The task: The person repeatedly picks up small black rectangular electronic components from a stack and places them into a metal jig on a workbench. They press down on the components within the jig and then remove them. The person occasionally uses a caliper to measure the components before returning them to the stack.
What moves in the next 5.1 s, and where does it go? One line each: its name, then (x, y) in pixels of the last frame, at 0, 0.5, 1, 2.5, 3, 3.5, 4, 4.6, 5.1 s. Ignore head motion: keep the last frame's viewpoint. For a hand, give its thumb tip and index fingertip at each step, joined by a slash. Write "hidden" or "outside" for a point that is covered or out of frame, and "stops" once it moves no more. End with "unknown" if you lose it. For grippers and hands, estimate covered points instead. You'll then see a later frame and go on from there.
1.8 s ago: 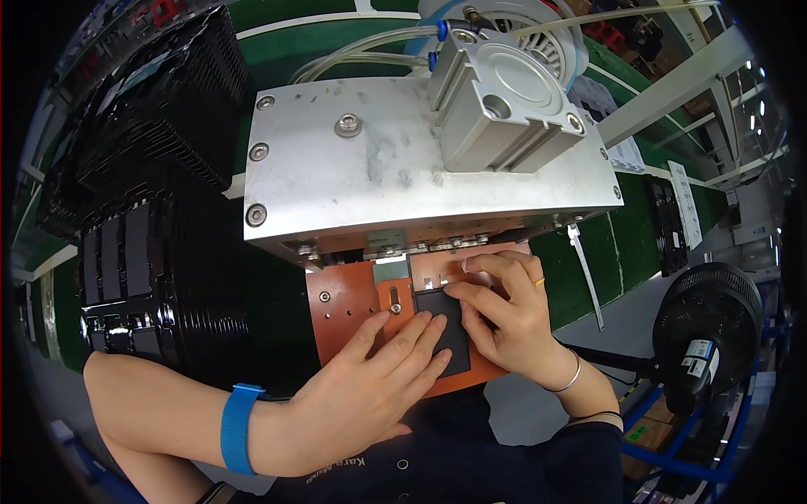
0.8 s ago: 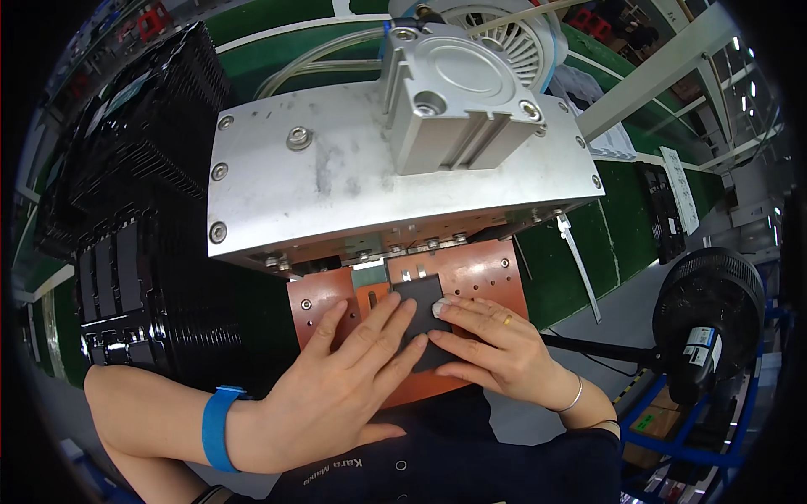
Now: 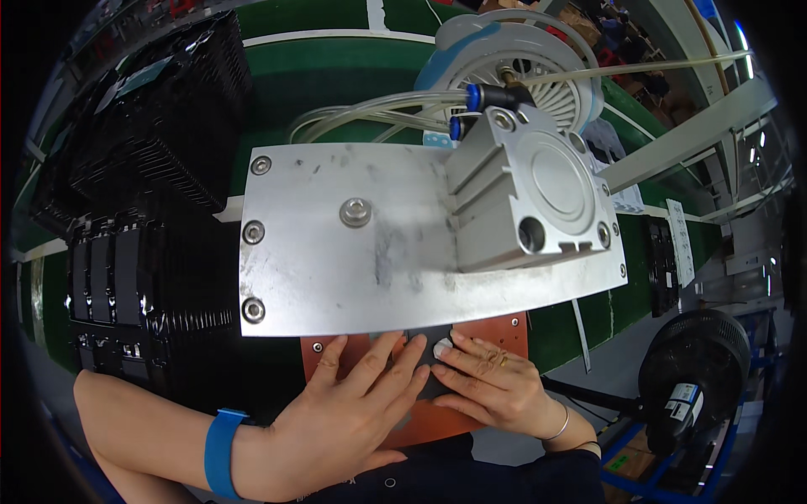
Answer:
black rectangular battery cell: (430, 353) (432, 391) (432, 391) (432, 395) (431, 380) (432, 347) (424, 427) (385, 359) (374, 361)
silver digital caliper: (577, 315) (577, 315) (577, 315) (577, 315) (577, 315) (577, 315) (577, 315) (558, 268) (571, 329)
left hand: (402, 457)/(412, 376) (399, 463)/(413, 384) (400, 463)/(412, 383) (396, 457)/(413, 380) (397, 451)/(416, 377) (406, 440)/(416, 411) (417, 363)/(390, 419) (411, 364)/(404, 349) (400, 360)/(394, 342)
right hand: (439, 402)/(439, 369) (441, 406)/(439, 374) (441, 404)/(440, 373) (439, 401)/(439, 374) (440, 399)/(438, 371) (453, 357)/(461, 320) (468, 431)/(469, 435) (557, 290)/(568, 282) (547, 355)/(581, 319)

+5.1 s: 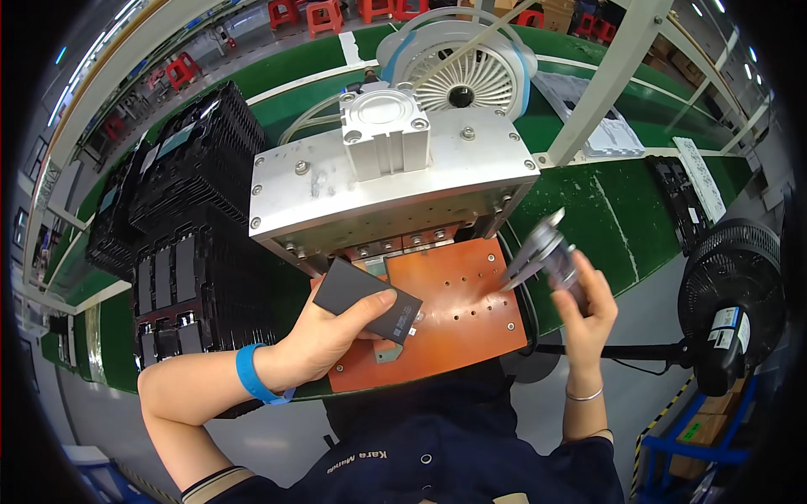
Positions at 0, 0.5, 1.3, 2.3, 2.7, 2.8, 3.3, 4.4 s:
black rectangular battery cell: (367, 301) (365, 303) (363, 297) (364, 290) (299, 337) (191, 343) (184, 363) (167, 345)
black rectangular battery cell: (190, 339) (190, 339) (190, 339) (190, 339) (190, 339) (190, 339) (190, 339) (199, 365)
silver digital caliper: (555, 258) (478, 286) (476, 285) (470, 291) (591, 225) (590, 223) (574, 237) hidden
left hand: (384, 295)/(384, 288) (388, 296)/(385, 289) (385, 287)/(383, 283) (387, 280)/(382, 279) (307, 349)/(296, 329) (207, 341)/(192, 317) (204, 391)/(176, 348) (163, 354)/(151, 369)
right hand: (546, 293)/(571, 251) (489, 318)/(513, 272) (485, 314)/(509, 271) (481, 318)/(503, 274) (593, 249)/(606, 225) (589, 239)/(600, 223) (576, 238)/(589, 229) (212, 337)/(206, 332)

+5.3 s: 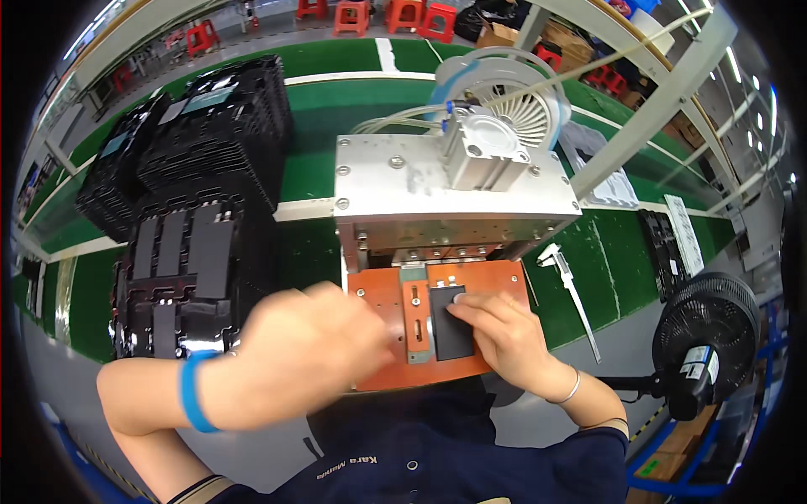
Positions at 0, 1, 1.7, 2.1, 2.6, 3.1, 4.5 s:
black rectangular battery cell: (451, 323) (448, 328) (446, 306) (448, 301) (444, 314) (148, 325) (151, 303)
black rectangular battery cell: (211, 256) (211, 256) (211, 256) (211, 256) (211, 256) (222, 266) (453, 325)
left hand: (362, 369)/(348, 342) (408, 428)/(443, 362) (427, 408)/(441, 332) (428, 394)/(443, 330) (430, 335)/(404, 334) (144, 333)/(129, 305) (418, 418)/(445, 357)
right hand: (477, 321)/(460, 305) (463, 321)/(454, 289) (456, 352)/(456, 321) (469, 349)/(459, 314) (452, 330)/(470, 306) (244, 259)/(216, 246) (464, 306)/(449, 284)

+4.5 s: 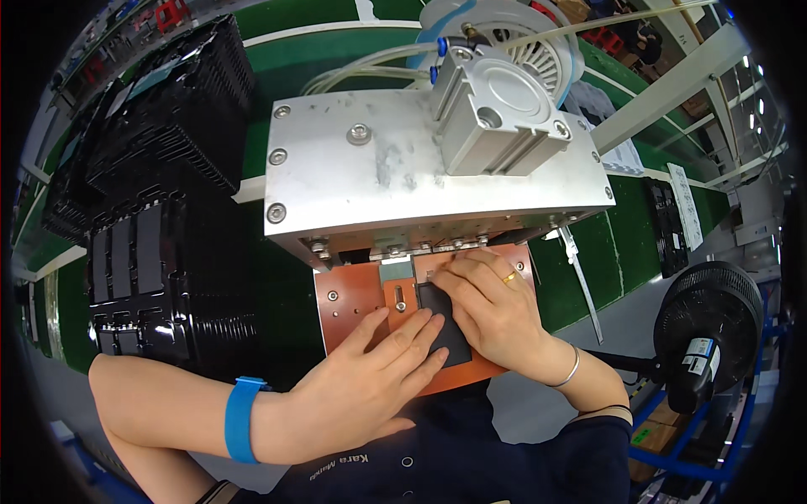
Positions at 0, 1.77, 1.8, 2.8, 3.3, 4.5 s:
black rectangular battery cell: (107, 341) (107, 341) (107, 341) (128, 331) (134, 329) (105, 341)
black rectangular battery cell: (445, 324) (438, 299) (437, 297) (242, 307) (244, 303) (167, 303)
black plastic tray: (131, 300) (131, 300) (131, 300) (131, 300) (131, 300) (102, 318)
left hand: (410, 424)/(437, 356) (419, 393)/(434, 331) (421, 394)/(438, 336) (174, 363)/(163, 379) (107, 341)/(98, 345) (66, 358)/(63, 327)
right hand: (457, 295)/(439, 273) (470, 347)/(464, 309) (478, 327)/(476, 293) (389, 348)/(388, 336) (270, 447)/(214, 436) (212, 358)/(165, 311)

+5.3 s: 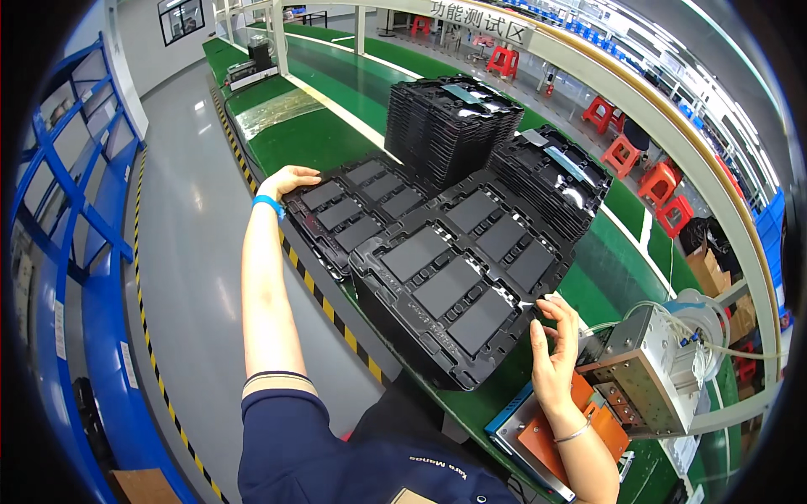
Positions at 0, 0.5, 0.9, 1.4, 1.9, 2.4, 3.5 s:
black plastic tray: (357, 205) (355, 211) (338, 187) (338, 187) (338, 187) (338, 187) hidden
black rectangular battery cell: (530, 265) (530, 265) (530, 265) (524, 265) (586, 339) (578, 441) (575, 441)
black rectangular battery cell: (469, 210) (469, 210) (469, 210) (462, 213) (524, 247) (567, 290) (567, 290)
left hand: (318, 181)/(319, 176) (312, 191)/(311, 180) (444, 189)/(437, 173) (473, 212)/(449, 188) (519, 243)/(499, 237) (556, 382)/(565, 368) (502, 480)/(556, 459)
right hand: (531, 326)/(539, 304) (539, 323)/(544, 306) (557, 262)/(551, 251) (528, 252)/(531, 248) (583, 350)/(586, 322) (578, 459)/(586, 441) (580, 445)/(597, 423)

